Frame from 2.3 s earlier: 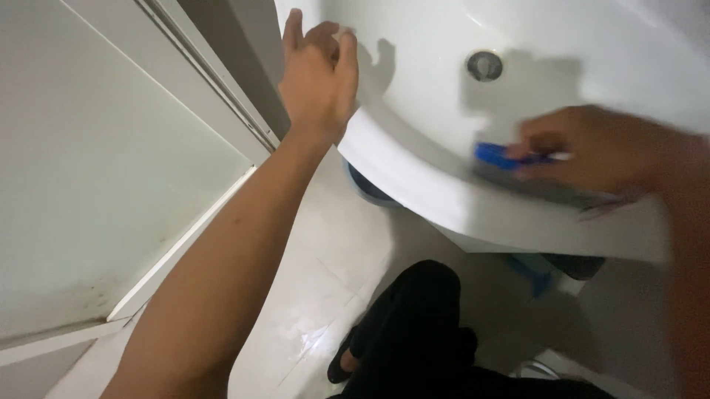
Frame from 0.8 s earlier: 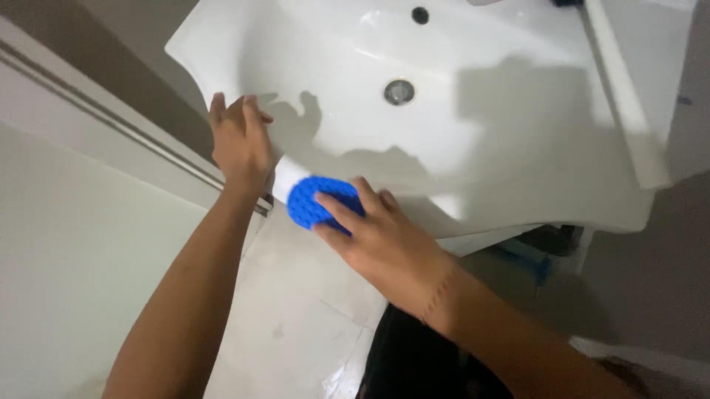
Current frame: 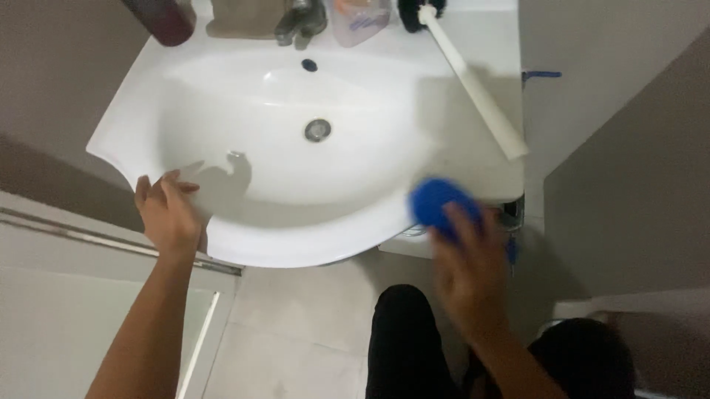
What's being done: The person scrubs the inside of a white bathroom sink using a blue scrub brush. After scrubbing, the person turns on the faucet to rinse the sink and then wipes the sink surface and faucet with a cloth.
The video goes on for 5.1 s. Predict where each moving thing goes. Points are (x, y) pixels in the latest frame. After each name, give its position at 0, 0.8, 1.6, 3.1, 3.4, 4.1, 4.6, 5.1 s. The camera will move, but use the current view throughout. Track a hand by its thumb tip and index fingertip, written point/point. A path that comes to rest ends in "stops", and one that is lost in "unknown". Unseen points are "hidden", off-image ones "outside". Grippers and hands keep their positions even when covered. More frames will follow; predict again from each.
blue scrub brush: (449, 213) (442, 181) (311, 210) (270, 271) (346, 275) (399, 214) (273, 215) (279, 225)
left hand: (165, 185)/(185, 177) (168, 178)/(183, 174) (165, 182)/(179, 181) (155, 179)/(183, 182) (156, 180)/(182, 178) (156, 177)/(192, 184) (148, 173)/(182, 180) (153, 166)/(183, 170)
right hand: (434, 251)/(432, 231) (425, 230)/(414, 194) (322, 222)/(302, 218) (297, 304)/(273, 295) (360, 296)/(350, 296) (431, 238)/(412, 233) (286, 236)/(271, 221) (293, 244)/(290, 239)

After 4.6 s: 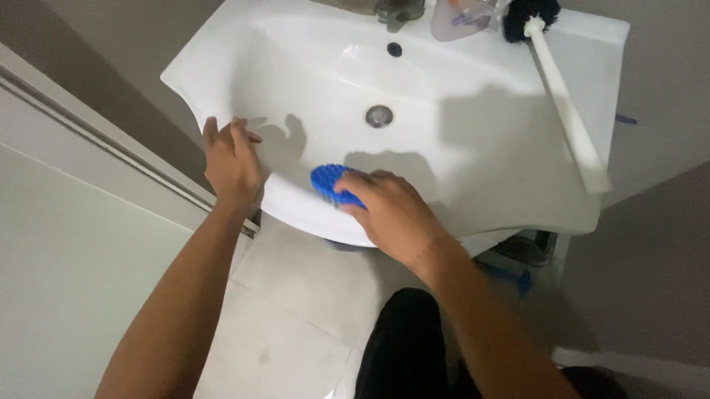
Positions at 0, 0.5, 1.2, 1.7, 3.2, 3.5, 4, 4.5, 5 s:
blue scrub brush: (346, 188) (348, 199) (487, 213) (493, 190) (240, 3) outside stops
left hand: (233, 121)/(254, 134) (238, 115)/(258, 125) (227, 120)/(255, 125) (227, 124)/(256, 129) (199, 1)/outside outside outside (345, 3)/(366, 25) (448, 112)/(438, 123)
right hand: (349, 212)/(339, 193) (365, 221)/(360, 215) (502, 253)/(502, 238) (499, 224)/(492, 203) (289, 70)/(288, 80) (320, 96)/(317, 100) (450, 56)/(442, 67) (402, 92)/(393, 95) (470, 102)/(466, 122)

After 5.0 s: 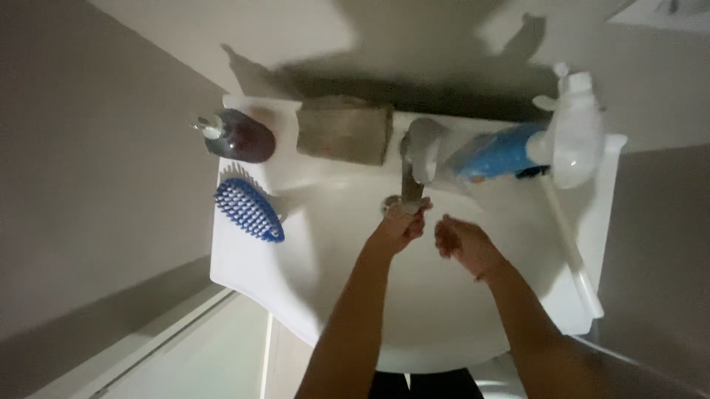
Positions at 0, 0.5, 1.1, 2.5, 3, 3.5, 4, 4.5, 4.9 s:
chrome faucet lever: (425, 151) (425, 151) (408, 147) (438, 181) stops
left hand: (426, 200)/(420, 210) (360, 233)/(362, 230) (412, 171)/(412, 184) (330, 300)/(329, 295) (332, 299)/(329, 300) (334, 306)/(330, 309) (328, 306)/(326, 308) (333, 301)/(329, 306) (335, 301)/(331, 306)
right hand: (443, 215)/(443, 234) (375, 284)/(394, 300) (415, 205)/(407, 208) (392, 239)/(405, 217) (395, 234)/(413, 216) (393, 240)/(405, 216) (392, 238)/(408, 216) (385, 245)/(401, 219) (380, 241)/(396, 220)

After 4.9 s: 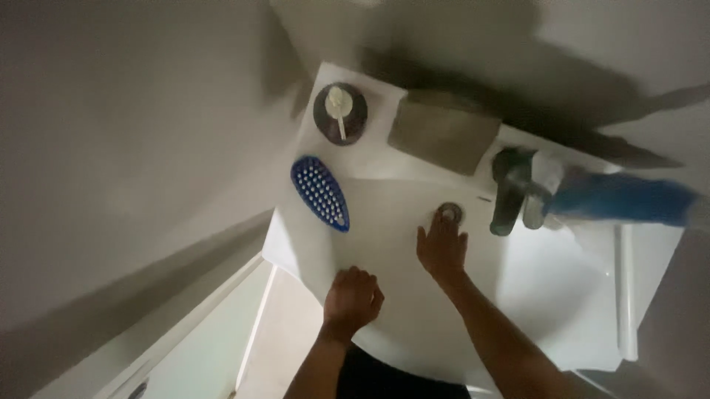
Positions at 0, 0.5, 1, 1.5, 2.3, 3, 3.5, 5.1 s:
blue scrub brush: (321, 193) (321, 193) (321, 193) (336, 199) (410, 170) (408, 148) (406, 176) (406, 176)
gray-brown cloth: (445, 131) (454, 140) (445, 135) (441, 276) (470, 300) (515, 313) (496, 277) (493, 325)
left hand: (374, 286)/(368, 289) (375, 288)/(371, 292) (381, 295)/(376, 284) (376, 198)/(310, 192) (415, 196)/(394, 154) (413, 177)/(393, 134) (316, 246)/(304, 232) (314, 248)/(306, 228)
right hand: (421, 230)/(441, 212) (396, 176)/(417, 133) (424, 149)/(425, 142) (463, 276)/(456, 272) (492, 305)/(480, 305) (527, 321)/(528, 319) (486, 262)/(474, 250) (479, 337)/(478, 331)

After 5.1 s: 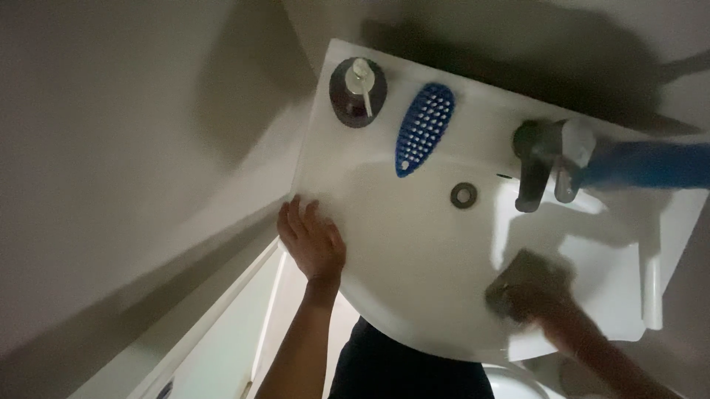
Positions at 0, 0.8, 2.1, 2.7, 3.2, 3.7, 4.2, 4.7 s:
gray-brown cloth: (529, 286) (421, 272) (340, 202) (339, 207) (353, 214) (427, 294) (446, 295) (423, 300)
left hand: (326, 224)/(315, 203) (329, 228)/(317, 213) (316, 234)/(299, 215) (322, 228)/(305, 217) (357, 236)/(328, 215) (378, 256)/(356, 234) (370, 250)/(355, 236) (360, 245)/(352, 231)
right hand: (514, 302)/(512, 296) (424, 285)/(427, 275) (320, 230)/(310, 217) (319, 226)/(320, 214) (348, 248)/(336, 226) (424, 316)/(413, 295) (448, 327)/(436, 319) (427, 338)/(408, 323)

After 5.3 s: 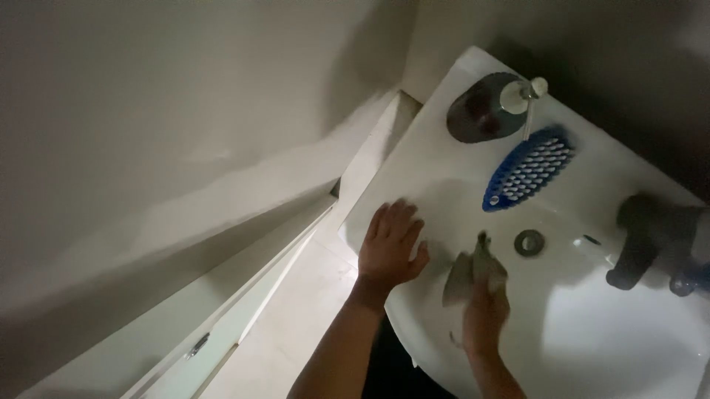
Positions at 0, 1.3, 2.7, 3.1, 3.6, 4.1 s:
gray-brown cloth: (475, 275) (633, 350) (525, 370) (612, 339) (484, 330) (423, 218)
left hand: (423, 241)/(419, 223) (427, 237)/(429, 221) (424, 235)/(428, 224) (393, 241)/(373, 222) (341, 232)/(346, 242) (341, 236)/(347, 249)
right hand: (481, 275)/(474, 272) (587, 349)/(585, 345) (490, 371)/(492, 348) (583, 337)/(575, 327) (458, 306)/(456, 294) (434, 207)/(420, 196)

